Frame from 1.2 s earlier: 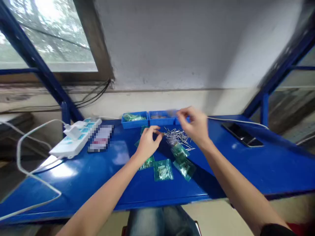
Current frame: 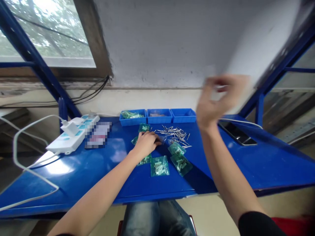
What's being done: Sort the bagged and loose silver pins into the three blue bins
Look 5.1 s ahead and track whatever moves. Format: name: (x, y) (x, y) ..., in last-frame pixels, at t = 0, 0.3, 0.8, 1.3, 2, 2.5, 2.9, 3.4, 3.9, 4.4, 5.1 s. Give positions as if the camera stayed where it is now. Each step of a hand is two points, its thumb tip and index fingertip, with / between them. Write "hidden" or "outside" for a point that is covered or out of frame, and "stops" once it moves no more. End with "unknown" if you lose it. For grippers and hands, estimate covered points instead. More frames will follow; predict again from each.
green bag of pins: (159, 166) (159, 166) (159, 166) (159, 166) (159, 166) (159, 166) (159, 166) (159, 166) (159, 166) (151, 149) (240, 77)
green bag of pins: (176, 149) (176, 149) (176, 149) (176, 149) (164, 140) (152, 132) stops
green bag of pins: (145, 159) (145, 159) (145, 159) (145, 159) (145, 159) (145, 159) (145, 159) (145, 154) (169, 94) (125, 115) hidden
green bag of pins: (135, 141) (135, 141) (135, 141) (135, 141) (141, 144) (140, 138) (145, 129) hidden hidden hidden hidden
clear bag of pins: (166, 140) (163, 140) (218, 83) hidden hidden hidden hidden hidden hidden hidden hidden
left hand: (160, 142)/(159, 142) (158, 139)/(158, 141) (166, 146)/(173, 144) (162, 144)/(161, 145) (143, 132)/(143, 132) (142, 142)/(142, 131) (154, 134)/(148, 120) (142, 150)/(140, 148) (151, 138)/(150, 132) (154, 148)/(150, 147) (150, 135)/(148, 133)
right hand: (206, 83)/(203, 81) (161, 142)/(161, 139) (210, 94)/(204, 90) (164, 143)/(162, 142) (164, 125)/(163, 128) (183, 102)/(180, 111) (155, 130)/(155, 131) (145, 129)/(148, 130) (178, 100)/(177, 100) (146, 127)/(149, 129) (222, 78)/(213, 72)

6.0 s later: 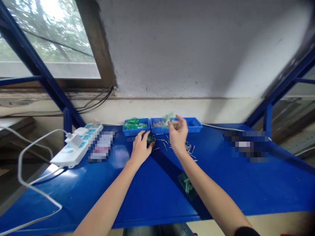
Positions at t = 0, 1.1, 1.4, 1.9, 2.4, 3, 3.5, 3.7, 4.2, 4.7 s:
green bag of pins: (188, 186) (188, 186) (188, 186) (188, 186) (188, 186) (188, 186) (188, 186) (182, 180) (167, 166) (131, 111)
green bag of pins: (150, 139) (153, 140) (149, 132) (135, 119) (125, 109) hidden hidden hidden hidden hidden
left hand: (153, 142)/(151, 132) (150, 145)/(153, 142) (145, 134)/(145, 129) (121, 115)/(121, 114) (123, 111)/(123, 111) (124, 126)/(124, 126) unknown
right hand: (171, 122)/(176, 116) (159, 137)/(159, 140) (160, 136)/(159, 139) (165, 133)/(162, 136) (162, 137)/(160, 138) (199, 164)/(196, 160) unknown

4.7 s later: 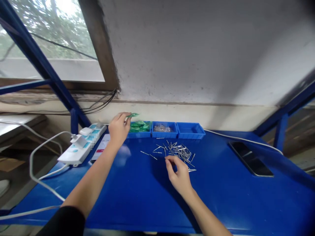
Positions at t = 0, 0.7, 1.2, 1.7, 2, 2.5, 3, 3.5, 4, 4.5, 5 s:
green bag of pins: (132, 116) (141, 125) (141, 125) (141, 125) hidden hidden hidden hidden hidden hidden hidden
pile of loose silver pins: (179, 153) (178, 152) (174, 152) (172, 153) (166, 151) (169, 161) (166, 163) (165, 168) (163, 169) (160, 173) (158, 182)
left hand: (130, 122)/(132, 120) (159, 220)/(164, 216) unknown
right hand: (166, 163)/(164, 161) (183, 153)/(188, 144) (177, 150)/(176, 143) (173, 152)/(173, 143) (163, 152)/(163, 141) (171, 163)/(168, 146) (162, 178)/(160, 146) (157, 187)/(156, 158) (162, 174)/(163, 151) (162, 176)/(158, 159) (164, 165)/(161, 163)

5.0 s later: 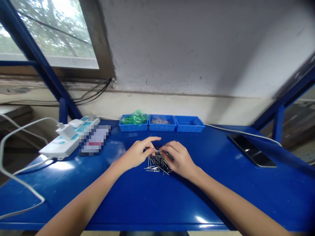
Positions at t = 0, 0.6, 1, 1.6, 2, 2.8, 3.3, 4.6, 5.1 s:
silver pin: hidden (150, 149) (161, 150) hidden hidden hidden hidden hidden hidden
silver pin: hidden hidden hidden hidden hidden hidden hidden (148, 155) (160, 145)
left hand: (154, 148)/(162, 138) (146, 147)/(145, 150) (158, 148)/(158, 151) (146, 158)/(146, 160) (153, 151)/(155, 154) (155, 148)/(151, 153) (148, 163)/(147, 163) (142, 153)/(142, 156) (155, 153)/(158, 153)
right hand: (162, 153)/(160, 151) (184, 133)/(186, 126) (163, 152)/(163, 152) (179, 140)/(182, 131) (159, 155)/(159, 156) (163, 155)/(164, 157) (189, 135)/(192, 134) (173, 142)/(172, 134) (168, 147)/(167, 148)

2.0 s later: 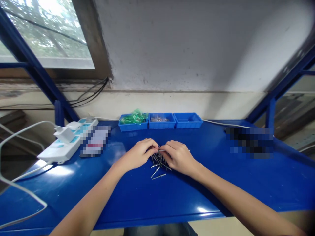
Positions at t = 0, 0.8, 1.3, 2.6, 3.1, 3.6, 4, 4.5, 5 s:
silver pin: hidden hidden hidden (150, 153) (163, 142) hidden hidden hidden hidden
silver pin: hidden hidden hidden hidden hidden (158, 152) (179, 127) hidden hidden
silver pin: hidden hidden hidden hidden hidden hidden hidden (159, 151) (171, 134)
left hand: (156, 149)/(158, 152) (158, 145)/(154, 151) (151, 160)/(150, 161) (144, 152)/(145, 154) (158, 151)/(161, 150) (153, 151)/(152, 156) (157, 156)/(153, 154) (155, 150)/(155, 151) (156, 151)/(157, 147)
right hand: (162, 152)/(162, 153) (166, 151)/(166, 154) (189, 132)/(191, 130) (174, 139)/(173, 131) (171, 144)/(170, 145) (171, 145)/(170, 138) (187, 131)/(184, 131) (165, 151)/(164, 149) (179, 136)/(177, 137)

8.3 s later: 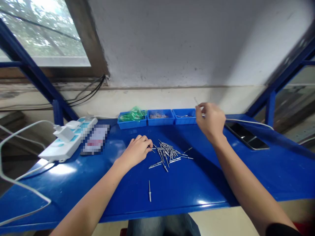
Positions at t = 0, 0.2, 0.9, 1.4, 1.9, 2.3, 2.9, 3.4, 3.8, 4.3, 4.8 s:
silver pin: (150, 191) (150, 191) (150, 191) (150, 191) (150, 191) (150, 191) (150, 191) (154, 194) (163, 144) hidden hidden
silver pin: hidden hidden (160, 149) (198, 107) hidden hidden hidden hidden hidden hidden hidden
silver pin: hidden hidden hidden (154, 151) (157, 144) (207, 109) hidden hidden hidden hidden hidden
silver pin: hidden hidden hidden hidden hidden (155, 150) (160, 144) (213, 101) hidden hidden hidden
left hand: (151, 150)/(151, 151) (155, 147)/(155, 149) (156, 150)/(156, 153) (148, 149)/(150, 148) (153, 144)/(152, 145) (153, 149)/(154, 146) (157, 145)/(158, 145) (152, 195)/(153, 202) (159, 143)/(161, 144) (149, 150)/(161, 149) (154, 155)/(152, 158)
right hand: (199, 112)/(200, 112) (173, 136)/(174, 132) (163, 148)/(164, 151) (199, 111)/(197, 109) (158, 145)/(160, 147) (204, 114)/(201, 113) (163, 146)/(163, 149) (214, 106)/(214, 108) (165, 148)/(166, 150) (164, 151)/(167, 156) (176, 131)/(177, 130)

